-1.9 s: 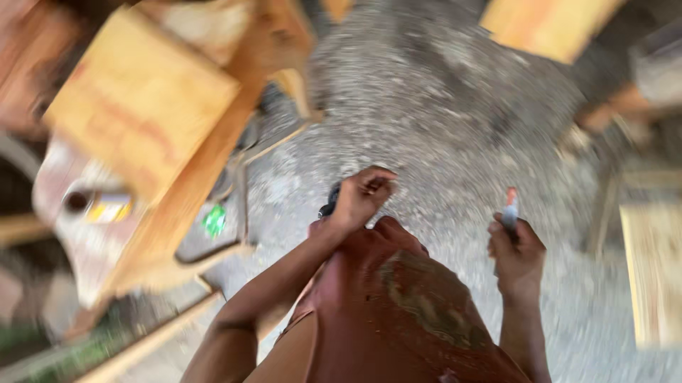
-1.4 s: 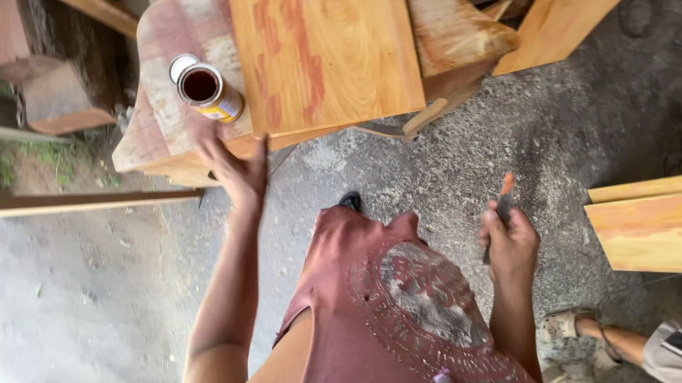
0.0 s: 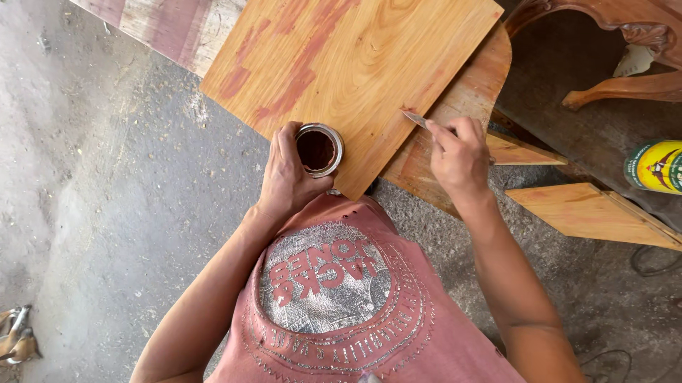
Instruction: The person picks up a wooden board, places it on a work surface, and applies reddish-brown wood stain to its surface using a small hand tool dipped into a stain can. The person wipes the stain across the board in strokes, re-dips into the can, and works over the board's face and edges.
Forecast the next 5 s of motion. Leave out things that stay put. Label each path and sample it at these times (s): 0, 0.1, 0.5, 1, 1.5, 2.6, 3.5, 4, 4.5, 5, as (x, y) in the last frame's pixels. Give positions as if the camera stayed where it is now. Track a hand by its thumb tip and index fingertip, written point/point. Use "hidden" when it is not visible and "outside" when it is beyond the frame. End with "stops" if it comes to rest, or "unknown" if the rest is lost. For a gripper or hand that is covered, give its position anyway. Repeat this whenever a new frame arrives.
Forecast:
small putty knife: (422, 121) (421, 122) (414, 132) (415, 128) (417, 138) (407, 160) (404, 74) (410, 45) (398, 60) (395, 56)
right hand: (437, 137)/(432, 125) (435, 139)/(430, 126) (431, 138)/(424, 127) (427, 136)/(419, 126) (435, 144)/(427, 134) (416, 168)/(409, 155) (415, 87)/(409, 76) (416, 55)/(409, 45) (413, 77)/(410, 62) (406, 70)/(399, 59)

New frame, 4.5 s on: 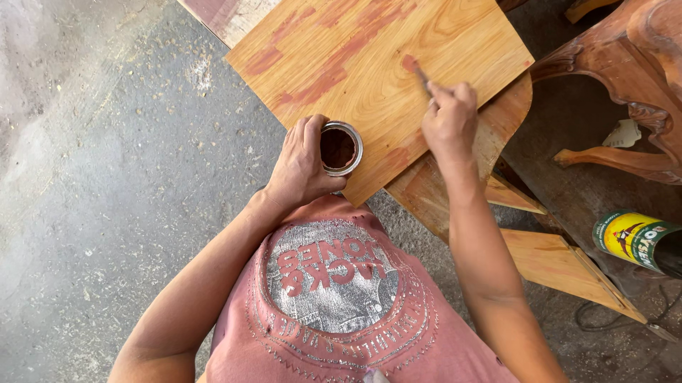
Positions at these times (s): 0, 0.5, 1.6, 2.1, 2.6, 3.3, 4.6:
small putty knife: (424, 80) (423, 75) (525, 81) (472, 109) (422, 184) (334, 347) hidden
open can of reddish-brown stain: (338, 148) (336, 148) (330, 149) (323, 146) (335, 213) (353, 309) outside
left hand: (337, 175)/(324, 120) (337, 175)/(324, 121) (334, 175)/(318, 120) (330, 173)/(310, 120) (419, 176)/(424, 112) (363, 346)/(407, 349) outside
right hand: (435, 99)/(434, 85) (430, 91)/(426, 78) (529, 94)/(529, 76) (481, 117)/(478, 114) (427, 216)/(431, 186) (310, 354)/(329, 354) outside

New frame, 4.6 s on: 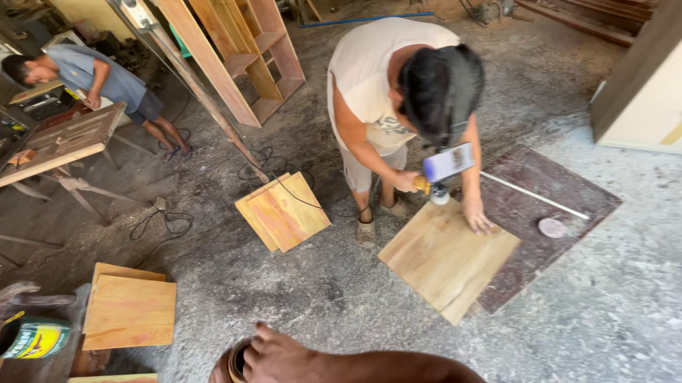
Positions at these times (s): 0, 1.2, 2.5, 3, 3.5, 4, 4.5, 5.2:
open can of reddish-brown stain: (241, 361) outside outside outside outside outside outside outside
left hand: (257, 342)/(234, 334) outside outside outside outside outside outside outside
right hand: (259, 374)/(257, 361) outside outside outside outside outside outside outside

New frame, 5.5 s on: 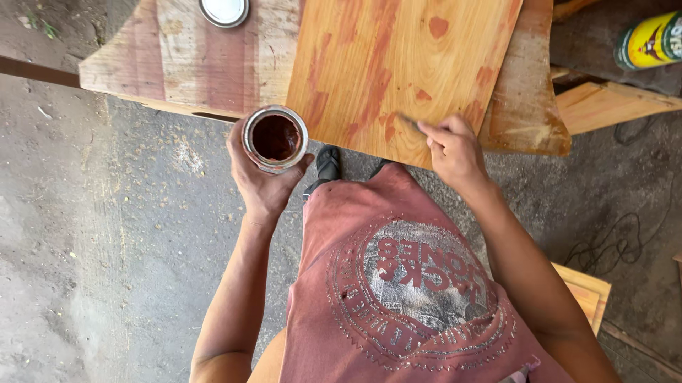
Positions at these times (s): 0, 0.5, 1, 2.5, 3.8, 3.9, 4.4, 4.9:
small putty knife: (413, 126) (369, 145) (358, 141) (491, 59) (477, 130) (470, 139) (467, 155) (496, 146)
open can of reddish-brown stain: (275, 138) (314, 140) (295, 135) (271, 97) stops
wooden board with reddish stain patches: (401, 64) (401, 64) (401, 64) (401, 64) (401, 64) (401, 64) (401, 68) (410, 53)
left hand: (308, 156)/(250, 117) (324, 159)/(288, 114) (316, 147)/(261, 109) (398, 198)/(386, 193) (409, 185)/(401, 166) (407, 183)/(403, 162) (403, 166)/(410, 145) (424, 165)/(435, 148)
right hand: (436, 134)/(427, 119) (408, 159)/(388, 140) (389, 142)/(389, 139) (515, 72)/(503, 66) (495, 140)/(484, 133) (494, 147)/(483, 139) (485, 153)/(473, 145) (517, 150)/(509, 137)

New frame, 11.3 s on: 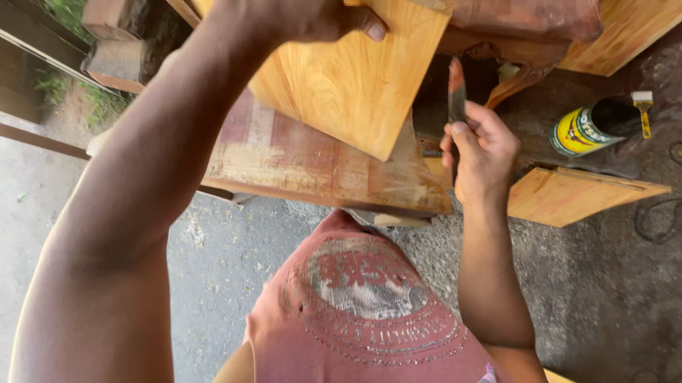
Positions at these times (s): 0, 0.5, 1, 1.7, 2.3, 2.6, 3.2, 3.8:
small putty knife: (457, 104) (484, 166) (416, 195) (339, 211) (270, 201) (282, 197) (274, 216) (270, 218)
wooden board with reddish stain patches: hidden (319, 100) (314, 167) (329, 170) stops
right hand: (455, 130)/(455, 111) (481, 179)/(481, 168) (424, 206)/(421, 193) (350, 223)/(344, 211) (289, 205)/(271, 196) (296, 211)/(283, 198) (291, 220)/(281, 208) (288, 222)/(279, 210)

